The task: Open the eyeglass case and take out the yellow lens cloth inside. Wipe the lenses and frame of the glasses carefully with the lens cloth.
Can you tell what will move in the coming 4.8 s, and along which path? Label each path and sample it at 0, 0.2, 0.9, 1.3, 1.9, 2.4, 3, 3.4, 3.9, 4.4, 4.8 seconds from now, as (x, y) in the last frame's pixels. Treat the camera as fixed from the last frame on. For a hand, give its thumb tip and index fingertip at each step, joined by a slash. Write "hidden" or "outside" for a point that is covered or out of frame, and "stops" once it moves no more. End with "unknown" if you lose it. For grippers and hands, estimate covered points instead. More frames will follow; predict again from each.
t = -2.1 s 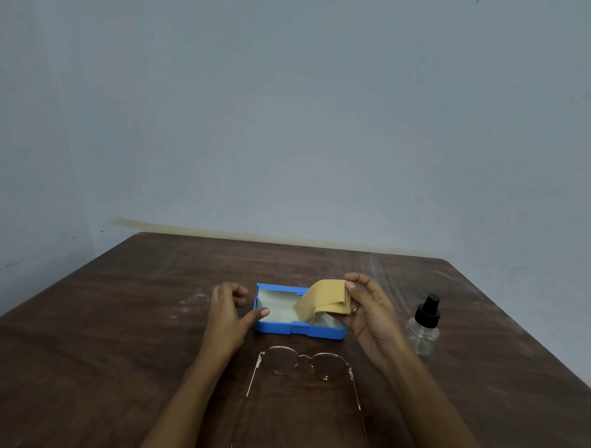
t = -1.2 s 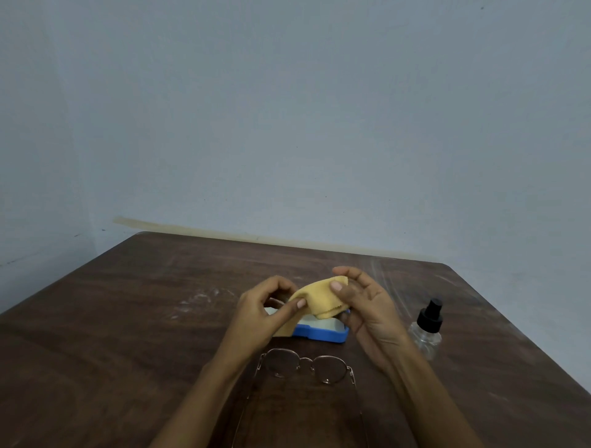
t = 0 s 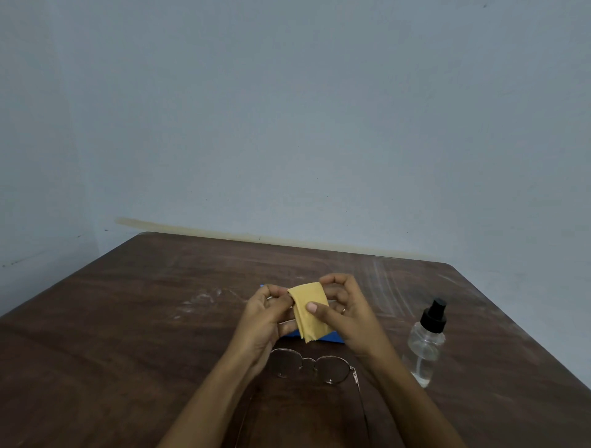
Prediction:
yellow lens cloth: (309, 311) (316, 311) (311, 302) (333, 304) (369, 351) (370, 357) (346, 419) (276, 353) (276, 359) (279, 358) (282, 352)
metal-framed eyeglasses: (308, 365) (308, 365) (308, 365) (308, 365) (308, 365) (303, 363) (302, 349) (305, 353) (309, 355) stops
left hand: (293, 294)/(291, 294) (298, 298)/(301, 296) (294, 292)/(294, 285) (266, 310)/(286, 302) (257, 378)/(275, 357) (254, 358)/(266, 352) (259, 343)/(264, 338) (265, 348)/(269, 341) (264, 353)/(272, 349) (267, 352)/(274, 350) (269, 351)/(276, 348)
right hand: (307, 305)/(318, 284) (314, 301)/(328, 283) (308, 309)/(300, 289) (337, 297)/(328, 295) (372, 339)/(364, 341) (374, 343)/(369, 348) (351, 406)/(342, 396) (268, 384)/(270, 374) (276, 367)/(275, 347) (282, 361)/(271, 343) (284, 358)/(273, 344)

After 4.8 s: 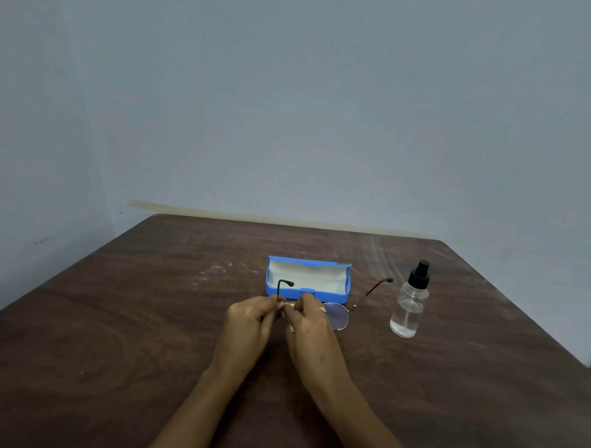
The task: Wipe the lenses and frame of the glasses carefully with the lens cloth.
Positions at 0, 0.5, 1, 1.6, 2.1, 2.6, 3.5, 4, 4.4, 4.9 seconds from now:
yellow lens cloth: (290, 307) (287, 323) (297, 305) (286, 313) (294, 310) (303, 308) (321, 305) (321, 303) (312, 312) (319, 310)
metal-framed eyeglasses: (315, 311) (310, 321) (316, 299) (314, 312) (314, 303) (316, 304) (305, 302) stops
left hand: (279, 305)/(284, 303) (275, 303)/(280, 305) (280, 303)/(290, 299) (276, 302)/(281, 300) (271, 307)/(284, 297) (276, 305)/(287, 299) (260, 300)/(271, 290) (260, 298)/(272, 289) (255, 296)/(264, 284) (253, 301)/(268, 285)
right hand: (291, 311)/(282, 301) (292, 324)/(279, 311) (295, 302)/(295, 294) (292, 315)/(278, 301) (292, 332)/(292, 324) (295, 304)/(289, 294) (323, 310)/(317, 300) (321, 306)/(323, 303) (314, 321)/(310, 313) (305, 330)/(317, 327)

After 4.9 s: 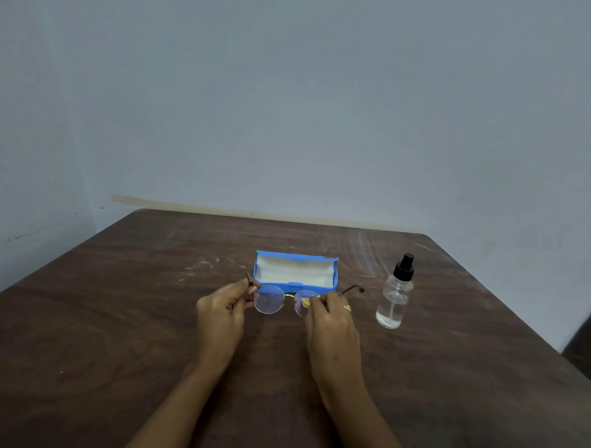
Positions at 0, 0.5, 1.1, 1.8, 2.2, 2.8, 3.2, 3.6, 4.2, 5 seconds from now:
yellow lens cloth: (307, 303) (303, 300) (302, 311) (309, 298) (303, 307) (298, 315) (313, 305) (316, 302) (322, 300) (318, 306)
metal-framed eyeglasses: (290, 298) (291, 300) (285, 300) (294, 298) (290, 304) (285, 301) (287, 296) (296, 298) (289, 304) (281, 285)
left hand: (241, 295)/(255, 280) (244, 292)/(251, 279) (242, 288)/(248, 278) (249, 294)/(257, 279) (244, 291)/(253, 278) (242, 286)/(252, 280) (240, 292)/(253, 275) (243, 298)/(261, 279) (246, 282)/(252, 276) (237, 281)/(242, 278)
right hand: (292, 323)/(304, 321) (302, 313)/(303, 310) (310, 322)/(302, 317) (306, 301)/(308, 295) (301, 318)/(299, 314) (308, 327)/(301, 322) (315, 333)/(314, 323) (311, 328)/(314, 318) (328, 294)/(323, 282) (308, 299)/(302, 289)

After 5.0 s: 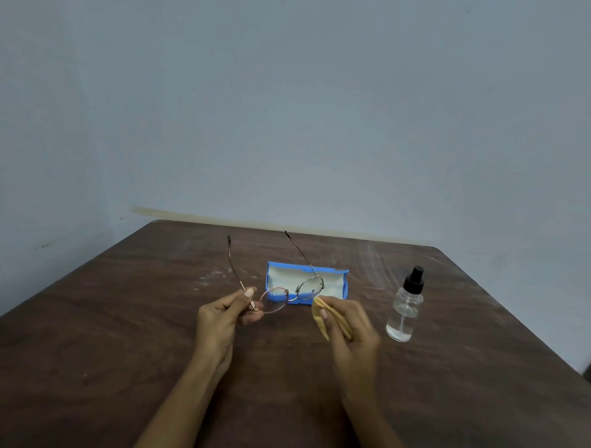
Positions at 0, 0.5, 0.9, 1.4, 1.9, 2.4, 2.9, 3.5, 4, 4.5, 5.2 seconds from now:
yellow lens cloth: (329, 317) (276, 296) (282, 306) (280, 301) (280, 310) (286, 300) (283, 314) (274, 303) (315, 289) (314, 281) (325, 299)
left hand: (250, 291)/(256, 289) (258, 302)/(268, 305) (259, 303)/(268, 305) (259, 305)/(270, 302) (260, 307)/(271, 307) (261, 306)/(273, 301) (261, 306)/(269, 303) (259, 304)/(269, 302) (255, 302)/(264, 301) stops
right hand: (320, 310)/(314, 300) (289, 301)/(284, 288) (281, 315)/(275, 302) (276, 311)/(271, 299) (282, 328)/(273, 312) (284, 308)/(278, 299) (284, 330)/(276, 317) (277, 313)/(269, 306) (321, 300)/(316, 282) (314, 296)/(307, 285) (328, 313)/(321, 302)

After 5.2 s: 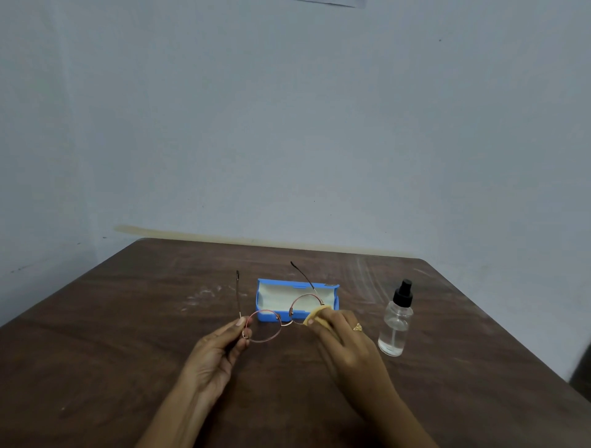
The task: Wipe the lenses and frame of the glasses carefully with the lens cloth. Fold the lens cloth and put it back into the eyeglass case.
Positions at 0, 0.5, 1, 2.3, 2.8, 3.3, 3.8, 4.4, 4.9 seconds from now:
yellow lens cloth: (317, 315) (312, 302) (304, 324) (325, 324) (320, 355) (381, 361) (405, 377) (421, 401) (421, 401)
metal-framed eyeglasses: (285, 320) (290, 322) (289, 327) (292, 328) (291, 329) (298, 344) (308, 353) (307, 354) (301, 345)
left hand: (243, 323)/(253, 321) (245, 322)/(254, 320) (245, 323)/(254, 323) (249, 324)/(258, 321) (247, 322)/(255, 320) (255, 325)/(264, 323) (266, 327)/(277, 326) (268, 329)/(278, 327) (260, 326)/(262, 309)
right hand: (320, 329)/(312, 319) (316, 316)/(310, 305) (307, 334)/(300, 329) (322, 325)/(315, 312) (323, 330)/(318, 321) (362, 344)/(360, 333) (393, 362)/(391, 347) (384, 344)/(386, 336) (339, 324)/(336, 312)

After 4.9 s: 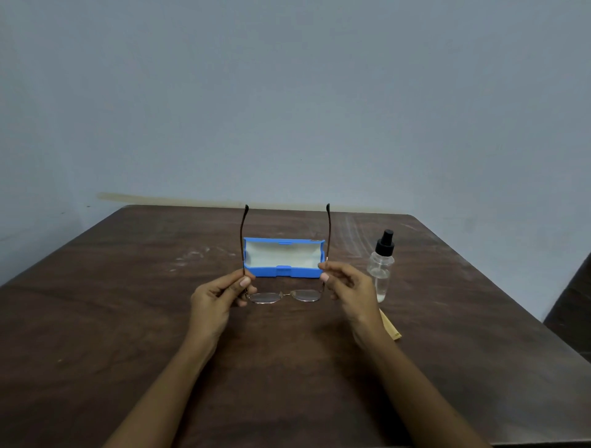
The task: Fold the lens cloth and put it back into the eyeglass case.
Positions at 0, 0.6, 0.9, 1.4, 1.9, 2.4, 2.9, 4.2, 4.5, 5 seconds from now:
left hand: (245, 280)/(246, 264) (242, 280)/(246, 265) (243, 280)/(248, 264) (239, 282)/(253, 260) (242, 277)/(250, 256) (238, 290)/(259, 276) (255, 294)/(265, 288) (250, 288)/(254, 282) (250, 288)/(253, 280) (249, 288)/(245, 283)
right hand: (322, 274)/(319, 264) (323, 282)/(320, 265) (327, 285)/(328, 255) (330, 287)/(311, 265) (326, 287)/(318, 279) (328, 291)/(322, 291) (337, 295)/(322, 290) (332, 289)/(322, 283) (325, 290)/(324, 283) (320, 289)/(323, 282)

